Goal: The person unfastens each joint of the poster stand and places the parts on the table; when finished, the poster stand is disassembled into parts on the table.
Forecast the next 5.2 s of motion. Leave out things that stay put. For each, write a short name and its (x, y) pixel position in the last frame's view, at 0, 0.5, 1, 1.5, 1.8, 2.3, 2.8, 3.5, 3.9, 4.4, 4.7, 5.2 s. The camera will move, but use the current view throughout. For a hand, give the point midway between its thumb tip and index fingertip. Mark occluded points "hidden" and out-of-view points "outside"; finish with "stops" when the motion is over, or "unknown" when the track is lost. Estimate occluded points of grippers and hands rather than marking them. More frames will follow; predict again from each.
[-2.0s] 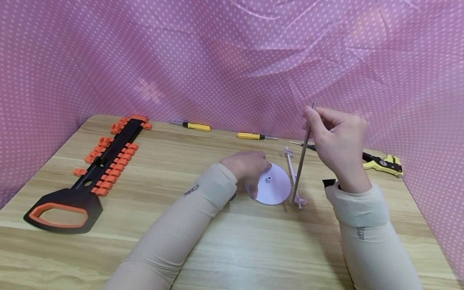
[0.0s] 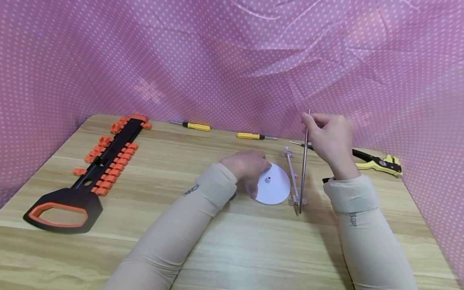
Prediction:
long silver metal rod: (304, 162) (304, 165) (305, 166) (306, 168) (306, 168) (306, 170) (306, 171) (307, 173) (308, 175) (308, 177) stops
right hand: (298, 119) (297, 122) (297, 123) (298, 124) (298, 125) (297, 127) (297, 128) (297, 134) (297, 138) stops

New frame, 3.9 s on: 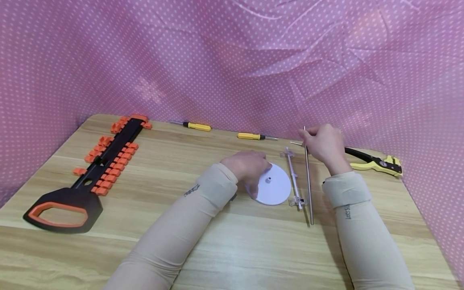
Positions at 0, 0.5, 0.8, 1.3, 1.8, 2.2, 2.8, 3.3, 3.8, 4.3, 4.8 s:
long silver metal rod: (308, 176) (309, 178) (309, 178) (308, 180) (309, 181) (308, 183) (308, 189) (309, 192) stops
right hand: (297, 138) (298, 140) (297, 140) (295, 140) (295, 143) (295, 146) (297, 156) (294, 156) stops

